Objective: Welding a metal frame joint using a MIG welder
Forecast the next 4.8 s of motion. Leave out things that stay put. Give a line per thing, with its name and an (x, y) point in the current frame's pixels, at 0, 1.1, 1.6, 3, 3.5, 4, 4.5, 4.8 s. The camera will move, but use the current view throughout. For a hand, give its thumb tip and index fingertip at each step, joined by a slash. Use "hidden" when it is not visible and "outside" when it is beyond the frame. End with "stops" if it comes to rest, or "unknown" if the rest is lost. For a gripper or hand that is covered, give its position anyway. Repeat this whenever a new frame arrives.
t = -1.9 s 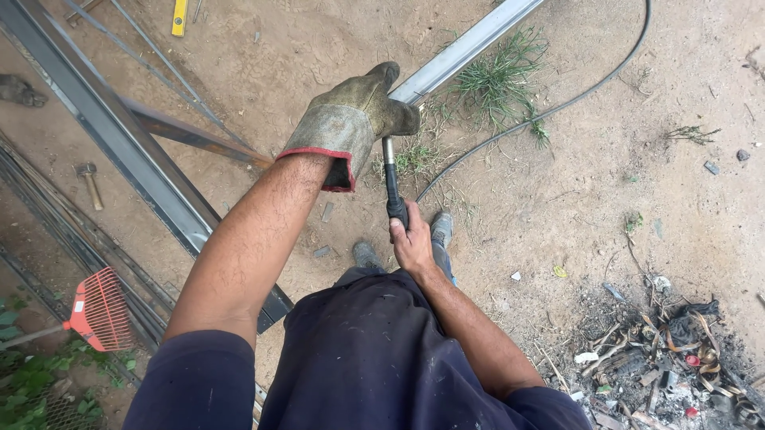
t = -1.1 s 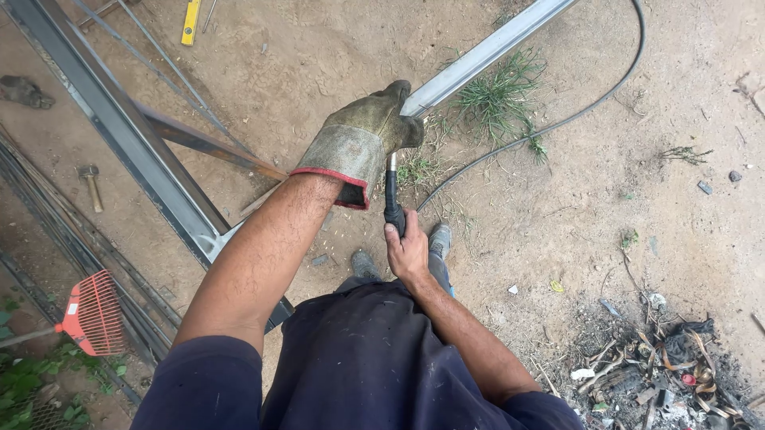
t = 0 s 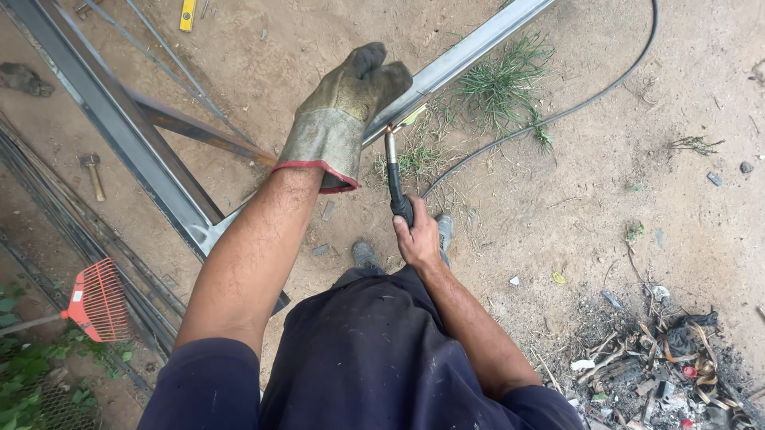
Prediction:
MIG welding torch: (397, 196) (482, 176) (518, 140) (509, 125) (511, 119) (508, 128) (500, 141) (500, 138)
left hand: (399, 75)/(384, 57) (426, 145)/(391, 84) (435, 112)/(401, 64) (426, 95)/(385, 67) (439, 93)/(385, 68) (438, 95)/(385, 65) stops
right hand: (398, 218)/(404, 202) (480, 200)/(469, 181) (535, 154)/(510, 145) (537, 130)/(519, 117) (538, 125)/(524, 109) (532, 139)/(523, 121) (518, 155)/(516, 136) (521, 151)/(515, 138)

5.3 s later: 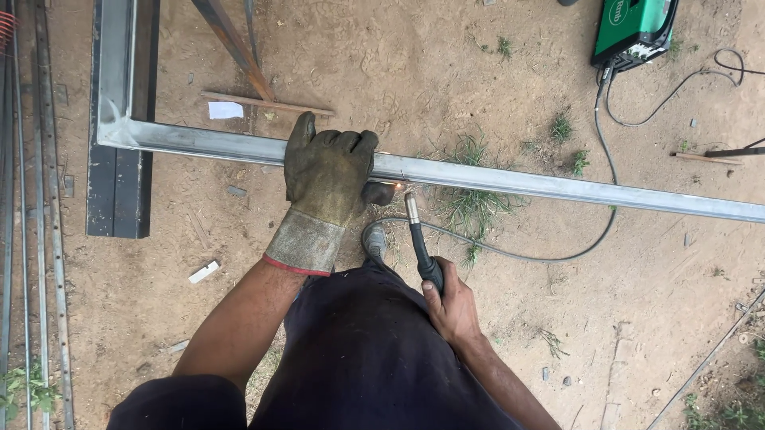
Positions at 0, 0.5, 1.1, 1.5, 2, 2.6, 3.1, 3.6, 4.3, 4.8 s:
MIG welding torch: (423, 259) (416, 252) (412, 251) (419, 257) (416, 252) (414, 251) (426, 254) (422, 276) (408, 299) (429, 255)
left hand: (386, 188)/(377, 133) (381, 187)/(372, 135) (377, 188)/(373, 140) (376, 167)/(376, 137) (377, 177)/(374, 139) (380, 188)/(373, 140) (373, 218)/(361, 158) (385, 277)/(354, 204) (341, 205)/(355, 189) (350, 235)/(347, 213)
right hand: (426, 282)/(432, 259) (420, 274)/(428, 249) (417, 276)/(429, 254) (423, 282)/(431, 256) (420, 277)/(428, 252) (419, 275)/(428, 252) (429, 278)/(434, 252) (439, 297)/(428, 268) (435, 316)/(417, 283) (441, 279)/(437, 255)

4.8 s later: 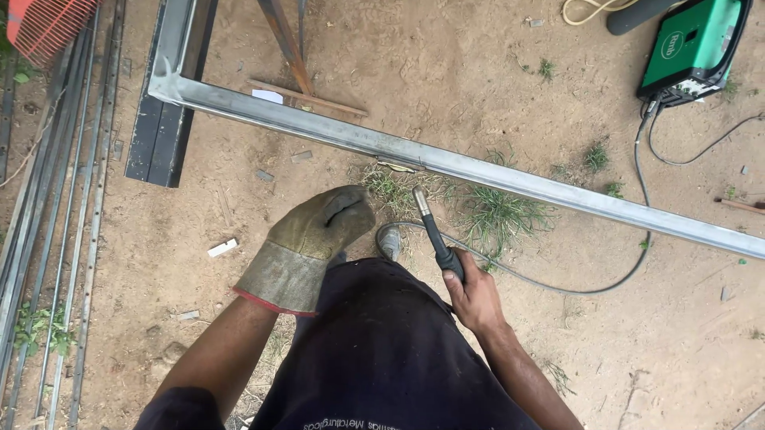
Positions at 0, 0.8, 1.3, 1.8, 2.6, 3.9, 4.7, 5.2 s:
MIG welding torch: (440, 248) (434, 241) (434, 242) (434, 241) (420, 241) (414, 230) stops
left hand: (364, 210)/(364, 189) (437, 219)/(423, 160) (449, 206)/(441, 159) (448, 202)/(439, 166) (345, 172)/(353, 131) (415, 178)/(410, 145) (327, 163)/(342, 116) (421, 187)/(419, 154)
right hand: (449, 273)/(448, 251) (437, 262)/(445, 243) (436, 262)/(444, 243) (435, 262)/(444, 245) (427, 265)/(432, 241) (418, 254)/(431, 234) stops

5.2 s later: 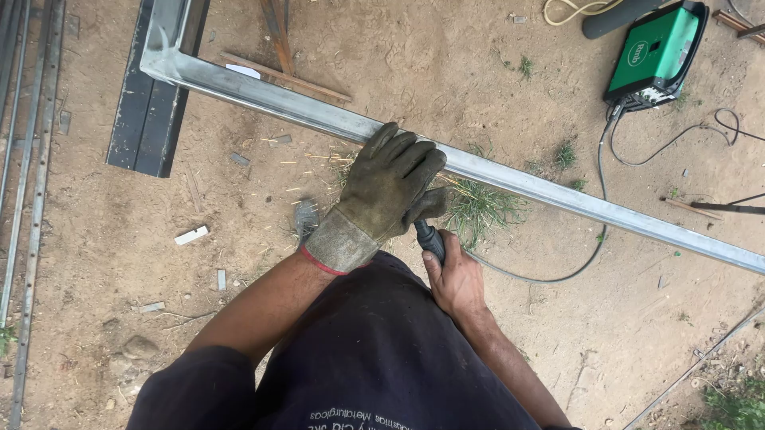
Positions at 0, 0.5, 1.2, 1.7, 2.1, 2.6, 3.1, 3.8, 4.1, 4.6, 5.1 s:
left hand: (445, 191)/(446, 157) (387, 168)/(392, 122) (448, 196)/(447, 160) (404, 173)/(413, 130) (433, 189)/(443, 145) (452, 199)/(453, 165) (407, 169)/(427, 132) (459, 195)/(457, 159) (444, 161)/(444, 129) (461, 194)/(454, 161) (462, 196)/(458, 162)

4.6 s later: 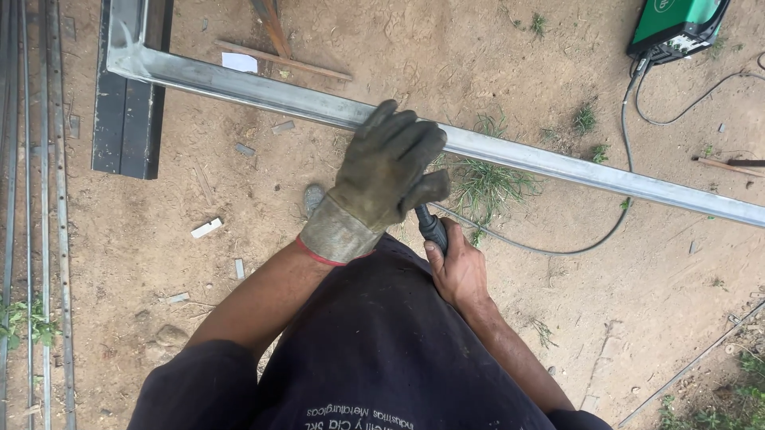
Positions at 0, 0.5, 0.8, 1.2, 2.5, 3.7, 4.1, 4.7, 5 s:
left hand: (451, 175)/(442, 140) (455, 176)/(449, 139) (392, 146)/(402, 101) (454, 177)/(446, 132) (410, 188)/(421, 146) (446, 172)/(449, 144) (417, 146)/(445, 105) (463, 187)/(460, 154) (461, 189)/(462, 148)
right hand: (430, 243)/(441, 222) (429, 244)/(441, 222) (434, 245)/(444, 223) (433, 243)/(443, 221) (416, 253)/(419, 233) stops

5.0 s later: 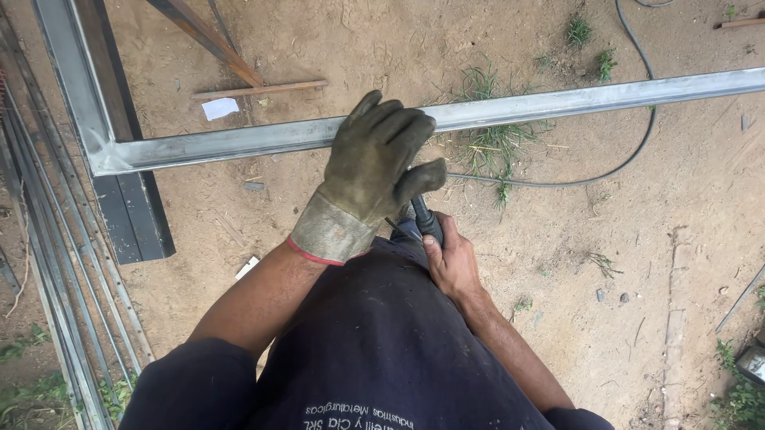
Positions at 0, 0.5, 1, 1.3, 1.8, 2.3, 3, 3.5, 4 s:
MIG welding torch: (422, 213) (419, 213) (420, 214) (422, 226) (447, 262) (408, 291) (190, 319) outside (38, 341)
left hand: (447, 171)/(435, 129) (409, 162)/(413, 116) (446, 176)/(439, 138) (393, 151)/(400, 111) (481, 300)/(469, 277) (427, 310)/(424, 297) (196, 372)/(218, 320) outside (45, 343)/(49, 329)
right hand: (429, 236)/(430, 215) (427, 239)/(429, 216) (426, 238)/(429, 217) (426, 253)/(431, 225) (412, 295)/(431, 276) (396, 311)/(411, 295) (257, 343)/(268, 278) (162, 422)/(150, 382) (206, 421)/(199, 385)

